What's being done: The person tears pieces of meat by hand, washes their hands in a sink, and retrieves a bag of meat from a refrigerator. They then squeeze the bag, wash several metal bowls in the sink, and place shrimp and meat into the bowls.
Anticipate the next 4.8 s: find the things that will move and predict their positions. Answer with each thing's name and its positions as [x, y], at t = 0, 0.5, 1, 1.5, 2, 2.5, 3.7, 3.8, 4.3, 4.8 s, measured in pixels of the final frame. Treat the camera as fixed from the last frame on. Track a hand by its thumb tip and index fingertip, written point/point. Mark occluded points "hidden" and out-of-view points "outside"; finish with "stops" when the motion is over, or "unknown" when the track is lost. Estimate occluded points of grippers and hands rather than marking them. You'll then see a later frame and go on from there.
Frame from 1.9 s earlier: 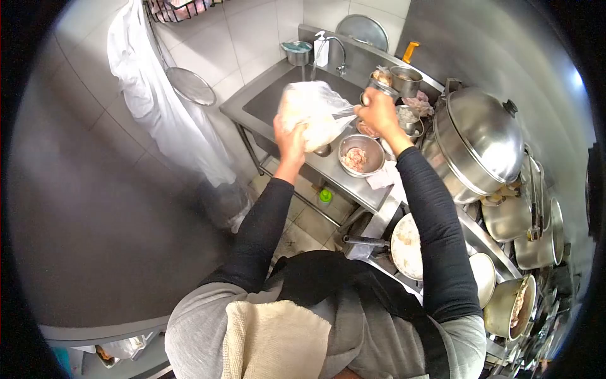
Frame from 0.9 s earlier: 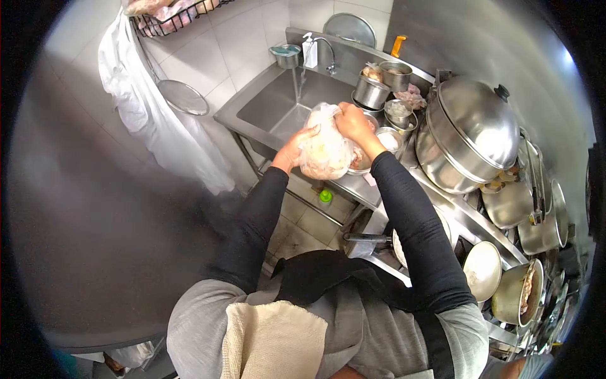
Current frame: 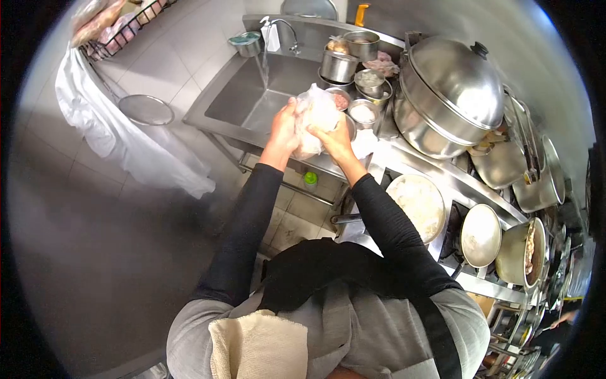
thin white outer plastic bag: [315, 118] [322, 121] [327, 133] [309, 107] [210, 167] [221, 210] hidden hidden hidden hidden
clear bag of raw meat: [316, 125] [322, 127] [328, 130] [348, 112] [382, 126] [369, 130] [332, 118] [333, 119] [336, 113] [331, 116]
left hand: [292, 98]/[307, 99] [313, 98]/[315, 97] [307, 102]/[321, 106] [301, 91]/[315, 95] [208, 150]/[205, 150] [209, 184]/[206, 180] [312, 96]/[308, 99] [313, 94]/[308, 98] [330, 93]/[325, 103] [319, 98]/[317, 94]
right hand: [307, 127]/[327, 109] [328, 117]/[334, 105] [341, 96]/[344, 101] [363, 114]/[370, 104] [414, 130]/[405, 113] [405, 130]/[400, 118] [353, 99]/[357, 101] [351, 98]/[359, 100] [344, 84]/[346, 99] [335, 98]/[335, 98]

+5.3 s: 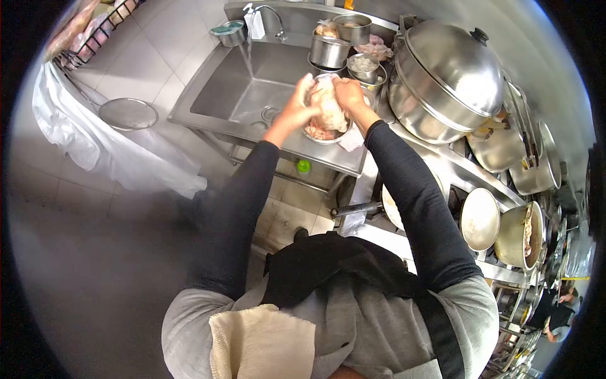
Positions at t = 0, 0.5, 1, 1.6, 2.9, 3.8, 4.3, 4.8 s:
clear bag of raw meat: [328, 107] [327, 119] [323, 112] [323, 79] hidden hidden hidden hidden
small steel bowl of shrimp: [363, 65] [363, 65] [363, 65] [363, 65] [363, 65] [363, 65] [367, 67] [339, 53]
left hand: [324, 98]/[315, 78] [336, 101]/[328, 89] [338, 89]/[330, 78] [322, 69]/[311, 59] [311, 122]/[300, 113] [314, 98]/[308, 97] [361, 69]/[361, 72] [324, 50]/[321, 52]
right hand: [330, 79]/[330, 86] [306, 87]/[321, 94] [309, 72]/[324, 80] [321, 48]/[335, 52] [326, 123]/[324, 118] [367, 130]/[368, 126] [358, 115]/[361, 116] [347, 134]/[364, 134]

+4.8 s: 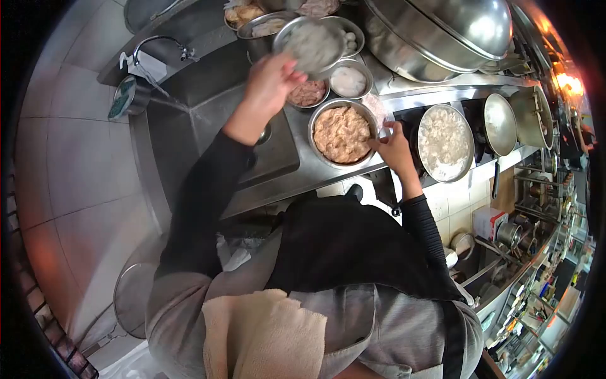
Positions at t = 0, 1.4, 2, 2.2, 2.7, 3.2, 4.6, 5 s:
wide steel bowl of meat: [343, 134] [366, 143] stops
small steel bowl of shrimp: [309, 45] [313, 141] stops
steel pot of white balls: [347, 40] [347, 40] [347, 40] [347, 40] [347, 40] [334, 38] [171, 92] [174, 88]
curved chrome faucet: [154, 40] [172, 48] [163, 43] stops
left hand: [289, 58]/[287, 62] [160, 49]/[176, 42] [157, 84]/[174, 78] [157, 75]/[173, 67] [273, 61]/[282, 61] [328, 42]/[330, 46] [165, 109]/[165, 110] [166, 103]/[167, 103]
right hand: [373, 141]/[388, 128] [238, 99]/[240, 98] [166, 76]/[169, 72] [164, 83]/[168, 82] [245, 130]/[244, 121] [260, 182]/[247, 160] [168, 67]/[171, 71] [153, 72]/[155, 70]

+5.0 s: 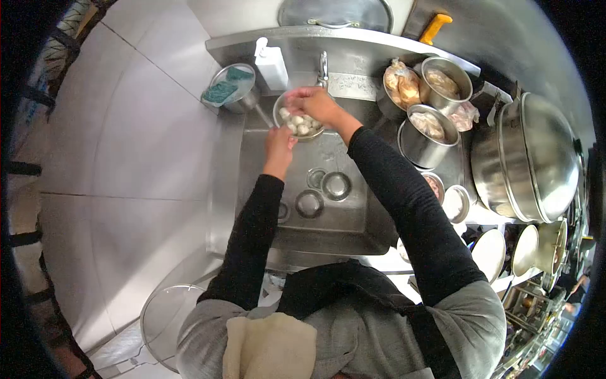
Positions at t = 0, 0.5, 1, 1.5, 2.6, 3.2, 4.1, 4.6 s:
wide steel bowl of meat: [403, 249] [403, 249] [403, 249] [403, 249] [403, 249] [452, 267] [468, 349] [448, 346]
steel pot of white balls: [300, 116] [336, 119] [319, 117] [337, 124] [352, 204] [373, 199] [420, 227] [486, 284]
left hand: [287, 128]/[287, 128] [321, 118]/[318, 119] [360, 121]/[355, 116] [388, 138]/[378, 137] [331, 215]/[328, 200] [350, 208]/[347, 191] [394, 238]/[396, 204] [473, 298]/[480, 262]
right hand: [301, 91]/[299, 88] [334, 121]/[337, 104] [325, 119]/[327, 107] [326, 130]/[331, 112] [464, 283]/[459, 286] [437, 284]/[432, 280] [456, 357]/[455, 358] [437, 352]/[432, 355]

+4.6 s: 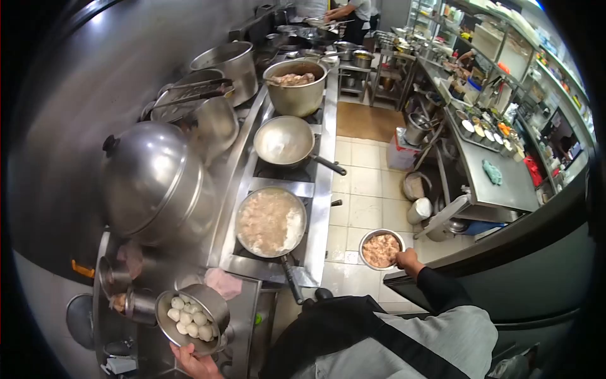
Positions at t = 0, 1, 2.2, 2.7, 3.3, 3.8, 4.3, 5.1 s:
wide steel bowl of meat: [382, 250] [441, 185] [463, 333] [464, 356] [462, 359] [464, 358] [467, 358] hidden
steel pot of white balls: [192, 319] [428, 137] [465, 345] [470, 339] [469, 339] [468, 338] [470, 344] hidden
bamboo steamer of dumplings: hidden hidden [468, 360] [468, 360] [468, 359] [469, 355] [472, 333] [467, 354]
clear bag of dark green food: hidden hidden [466, 361] [466, 361] [466, 361] [466, 361] [466, 361] [451, 364]
left hand: [189, 348]/[173, 326] [409, 142]/[407, 131] [465, 333]/[468, 333] [474, 339]/[473, 339] [472, 352]/[473, 344] [475, 348]/[473, 345] [476, 323]/[476, 318] [472, 345]/[475, 341]
right hand: [393, 256]/[399, 258] [451, 196]/[453, 198] [447, 338]/[446, 340] [454, 355]/[447, 356] [454, 355]/[451, 354] [455, 355]/[451, 355] [458, 359]/[455, 359] [457, 364]/[442, 372]

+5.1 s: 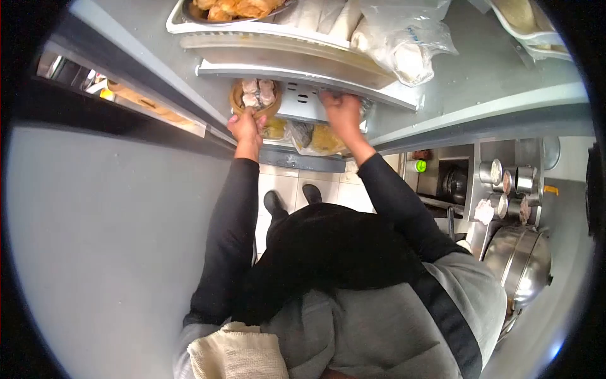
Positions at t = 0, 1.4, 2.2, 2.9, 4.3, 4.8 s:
steel pot of white balls: hidden [293, 94] [304, 92] hidden [251, 114] hidden
clear bag of dark green food: [358, 109] [293, 190] [262, 128] [272, 130] stops
clear bag of white rolls: [405, 40] [405, 40] [405, 40] [405, 40] [382, 0] [388, 13]
grey refrigerator door: [109, 237] [109, 237] [109, 237] [109, 237] [109, 237] [143, 222]
left hand: [254, 109]/[238, 112] [293, 206]/[304, 196] [266, 130]/[254, 129] [253, 117]/[243, 117] [260, 278]/[250, 271] [235, 308]/[230, 299]
right hand: [312, 94]/[325, 89] [304, 202]/[295, 203] [353, 85]/[346, 87] [271, 72]/[277, 59] [381, 31]/[390, 17] [335, 265]/[337, 259]

